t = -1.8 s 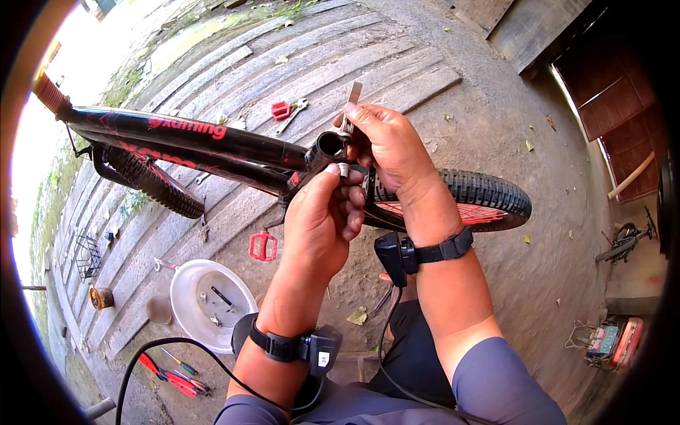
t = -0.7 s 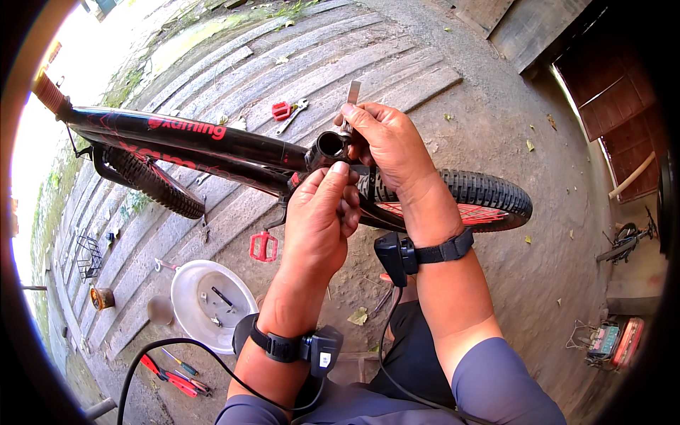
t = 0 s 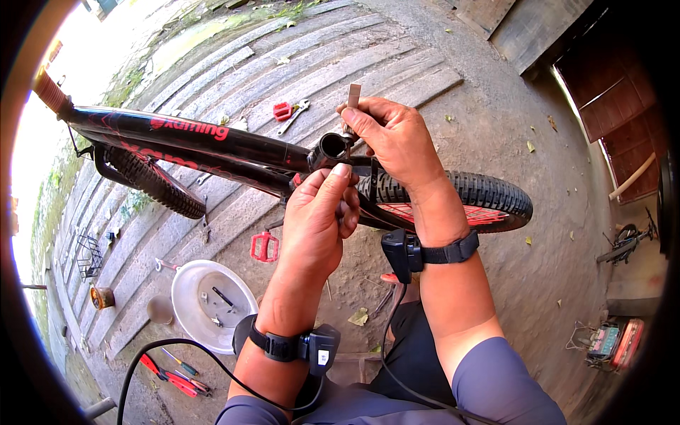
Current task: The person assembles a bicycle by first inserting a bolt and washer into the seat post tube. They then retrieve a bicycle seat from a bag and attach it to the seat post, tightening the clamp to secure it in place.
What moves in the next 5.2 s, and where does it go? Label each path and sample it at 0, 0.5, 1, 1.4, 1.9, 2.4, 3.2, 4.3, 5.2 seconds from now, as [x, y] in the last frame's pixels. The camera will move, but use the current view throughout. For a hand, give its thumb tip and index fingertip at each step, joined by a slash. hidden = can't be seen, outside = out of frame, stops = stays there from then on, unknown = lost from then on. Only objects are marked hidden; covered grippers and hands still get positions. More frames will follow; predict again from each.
silver quick-release clamp bolt with lever: [350, 121] [351, 124] [350, 134] [348, 136] [349, 135] [345, 130] [349, 125] [349, 129] [353, 130]
left hand: [340, 168]/[352, 177] [340, 167]/[352, 178] [339, 168]/[351, 178] [337, 168]/[351, 177] [335, 165]/[351, 176] [336, 165]/[353, 171] [335, 165]/[356, 171] [297, 163]/[316, 169] [274, 172]/[292, 176]
right hand: [349, 113]/[344, 114] [353, 122]/[348, 110] [357, 137]/[345, 119] [357, 144]/[344, 124] [353, 139]/[343, 122] [345, 136]/[340, 125] [356, 100]/[343, 111] [355, 107]/[335, 113] [353, 108]/[339, 108]

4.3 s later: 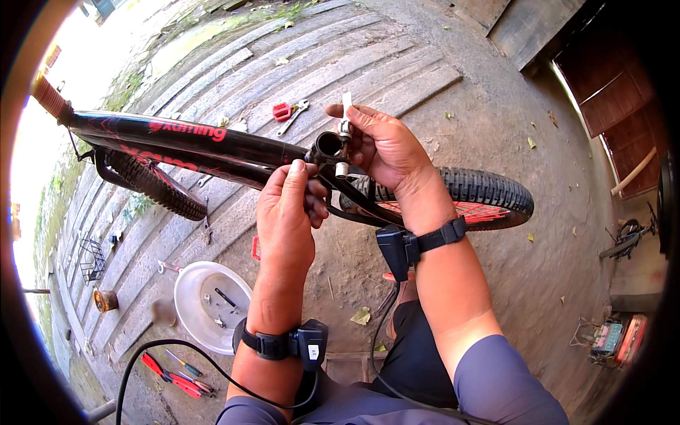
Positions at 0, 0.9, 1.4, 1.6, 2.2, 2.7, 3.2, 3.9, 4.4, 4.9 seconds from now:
silver quick-release clamp bolt with lever: [345, 127] [346, 130] [350, 149] [335, 156] stops
left hand: [294, 163]/[314, 168] [271, 173]/[290, 176] [165, 222]/[182, 218] [137, 275]/[150, 271] [242, 392]/[251, 393] [270, 406]/[277, 406] [304, 421]/[310, 421] outside outside outside
right hand: [351, 105]/[332, 112] [350, 107]/[336, 107] [371, 122]/[361, 126] [379, 133]/[374, 132] [412, 108]/[407, 120] [421, 85]/[413, 95] [408, 76]/[402, 87] [213, 112]/[220, 117] [92, 230]/[107, 228] [92, 275]/[107, 266]

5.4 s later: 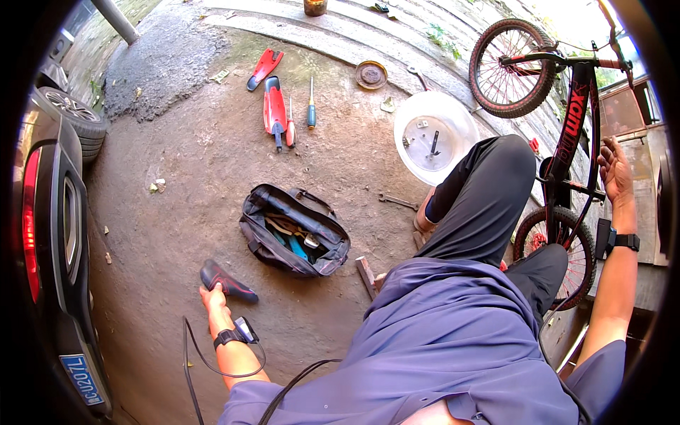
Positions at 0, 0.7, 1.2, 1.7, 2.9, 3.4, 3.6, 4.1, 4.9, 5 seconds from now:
black and red bicycle saddle with seat post: [225, 282] [252, 276] [251, 269] [230, 170] [650, 231] [651, 241] [650, 240] [648, 229] [648, 219] [646, 222]
left hand: [219, 281]/[204, 283] [251, 278]/[240, 277] [229, 264]/[228, 266] [225, 141]/[202, 142] [657, 228]/[652, 214] [606, 186]/[605, 174] [597, 186]/[596, 173] [586, 195]/[589, 182] [600, 205]/[607, 199] [600, 205]/[607, 198]
right hand: [613, 139]/[605, 139] [620, 179]/[612, 178] [622, 218]/[615, 215] [597, 270]/[592, 265] [638, 260]/[641, 256] [641, 253]/[643, 256] [638, 252]/[640, 255] [646, 245]/[649, 243] [641, 240]/[653, 228] [643, 232]/[655, 217]

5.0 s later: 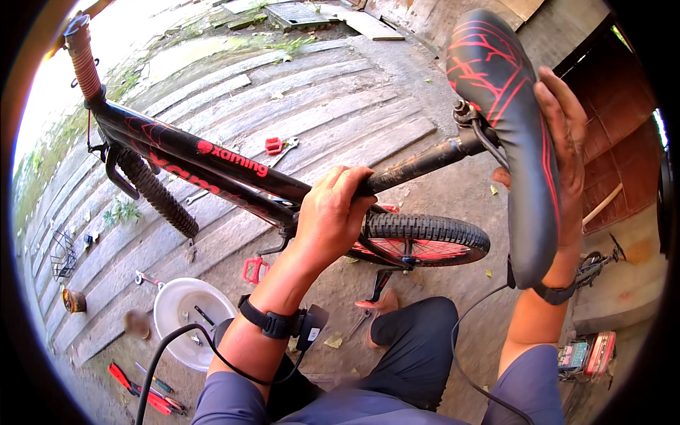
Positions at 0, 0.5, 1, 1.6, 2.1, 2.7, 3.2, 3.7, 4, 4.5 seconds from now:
black and red bicycle saddle with seat post: [514, 127] [513, 134] [477, 107] [498, 107] [501, 108] [498, 129] [516, 147] [512, 142] [505, 136] [497, 134]
left hand: [367, 198]/[367, 173] [334, 197]/[336, 169] [318, 197]/[320, 176] [326, 203]/[323, 183] [344, 215]/[345, 187] [343, 217]/[342, 186] [345, 226]/[339, 184] [346, 226]/[341, 185] [346, 227]/[339, 186] [361, 216]/[305, 108]
right hand: [519, 149]/[537, 90] [493, 153]/[511, 80] [493, 139]/[481, 67] [476, 116]/[480, 61] [467, 126]/[470, 47] [533, 105]/[523, 40] [567, 204]/[546, 96] [591, 171]/[549, 108] [581, 168]/[541, 110] [573, 164]/[536, 99]

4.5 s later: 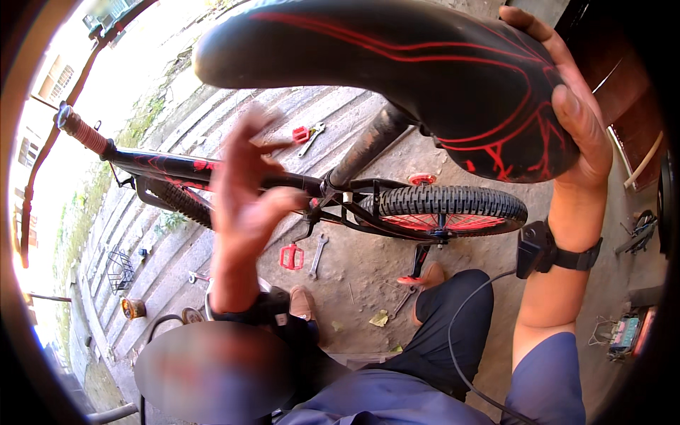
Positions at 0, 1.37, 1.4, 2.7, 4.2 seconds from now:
black and red bicycle saddle with seat post: [452, 74] [426, 113] [423, 112] [364, 164] [376, 147]
left hand: [311, 200]/[253, 111] outside/[263, 3] outside [261, 158]/[263, 139] [343, 192]/[334, 168]
right hand: [563, 88]/[502, 19] [550, 105]/[508, 51] [550, 108]/[510, 56] [423, 162]/[419, 118] [366, 203]/[373, 156]

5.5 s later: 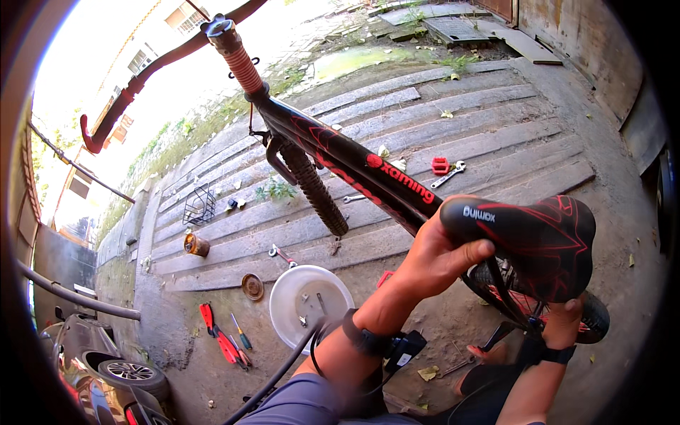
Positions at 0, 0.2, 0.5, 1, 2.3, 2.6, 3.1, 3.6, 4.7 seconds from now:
black and red bicycle saddle with seat post: [529, 239] [537, 240] [538, 239] [561, 232] [563, 217] [562, 214] [564, 217] [572, 205] [568, 206]
silver quick-release clamp bolt with lever: hidden hidden hidden [508, 266] [508, 266] [508, 266] [508, 266] hidden [494, 257]
left hand: [497, 249]/[491, 204] [501, 249]/[497, 203] [503, 235]/[503, 195] [528, 251]/[514, 169] [509, 259]/[515, 232] [505, 255]/[511, 232] [507, 257]/[517, 229] [519, 256]/[522, 221] [523, 248]/[533, 220]
right hand: [562, 293]/[566, 270] [558, 290]/[570, 276] [560, 296]/[567, 276] [566, 283]/[570, 263] [526, 252]/[539, 226] [524, 250]/[537, 230] [528, 250]/[538, 229] [537, 246]/[545, 221] [533, 238]/[536, 222]

